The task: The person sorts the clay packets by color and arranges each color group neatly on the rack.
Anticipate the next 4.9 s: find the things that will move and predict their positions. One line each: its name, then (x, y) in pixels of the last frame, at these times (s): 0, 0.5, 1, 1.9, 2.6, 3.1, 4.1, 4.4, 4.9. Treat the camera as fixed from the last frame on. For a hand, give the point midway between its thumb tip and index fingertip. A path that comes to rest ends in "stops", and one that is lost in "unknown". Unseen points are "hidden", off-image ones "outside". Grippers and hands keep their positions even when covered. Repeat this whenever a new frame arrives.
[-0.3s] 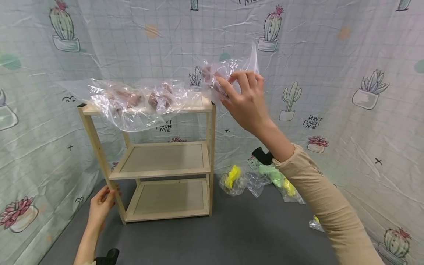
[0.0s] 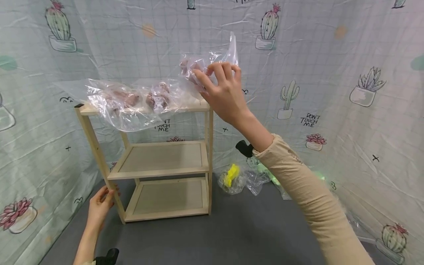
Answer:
brown clay in clear bag: (200, 72) (194, 81) (196, 88) stops
right hand: (196, 80) (184, 83) (190, 85) (186, 96) (199, 104) (224, 128) (242, 170) (239, 173) (233, 175)

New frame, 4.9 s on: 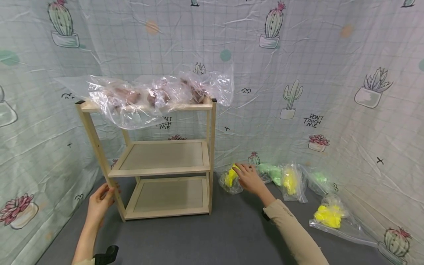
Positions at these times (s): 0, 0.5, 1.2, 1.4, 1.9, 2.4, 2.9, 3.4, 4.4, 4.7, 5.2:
yellow clay in clear bag: (232, 177) (231, 177) (229, 179) (229, 181) (229, 185) (233, 186) (240, 185) (244, 187) (239, 190) (230, 192) (201, 189)
right hand: (234, 175) (230, 178) (223, 184) (222, 185) (222, 189) (226, 191) (235, 190) (245, 192) (240, 190) (232, 190) (204, 188)

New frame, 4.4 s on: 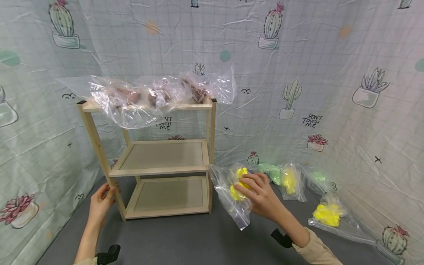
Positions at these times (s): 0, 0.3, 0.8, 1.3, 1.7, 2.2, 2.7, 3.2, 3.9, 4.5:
yellow clay in clear bag: (239, 185) (230, 184) (204, 178) (185, 163) (180, 160) (178, 162) (180, 162) (169, 160) (146, 157) (136, 154)
right hand: (240, 189) (232, 188) (204, 186) (186, 169) (178, 162) (176, 173) (175, 174) (170, 171) (143, 167) (133, 161)

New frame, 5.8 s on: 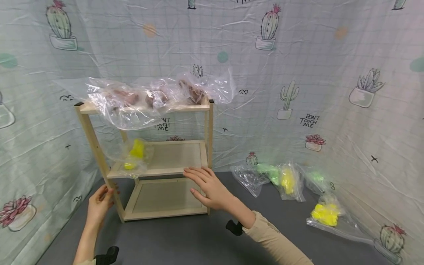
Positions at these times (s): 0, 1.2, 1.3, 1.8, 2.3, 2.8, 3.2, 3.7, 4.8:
right hand: (185, 182) (282, 178) (284, 179) (284, 180) (282, 182) (283, 184) (285, 184) (285, 182) (288, 183)

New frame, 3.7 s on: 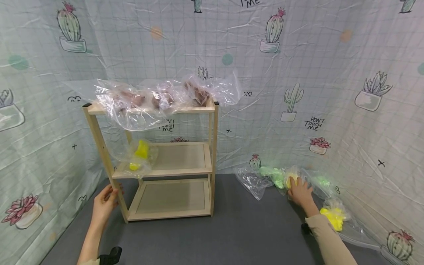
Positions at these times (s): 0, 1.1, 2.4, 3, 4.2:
yellow clay in clear bag: (293, 182) (293, 181) (246, 183) (207, 177) (174, 160)
right hand: (289, 185) (292, 186) (250, 194) (212, 190) (175, 164)

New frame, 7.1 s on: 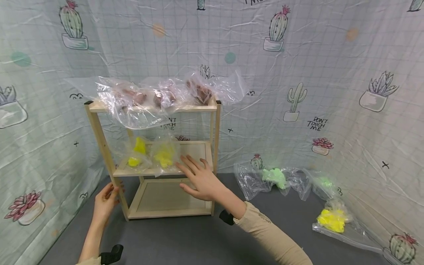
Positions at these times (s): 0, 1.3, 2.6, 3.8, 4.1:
yellow clay in clear bag: (333, 219) (333, 219) (331, 219) (325, 223) (322, 225)
right hand: (176, 175) (281, 206) (322, 219) (313, 227) (310, 229)

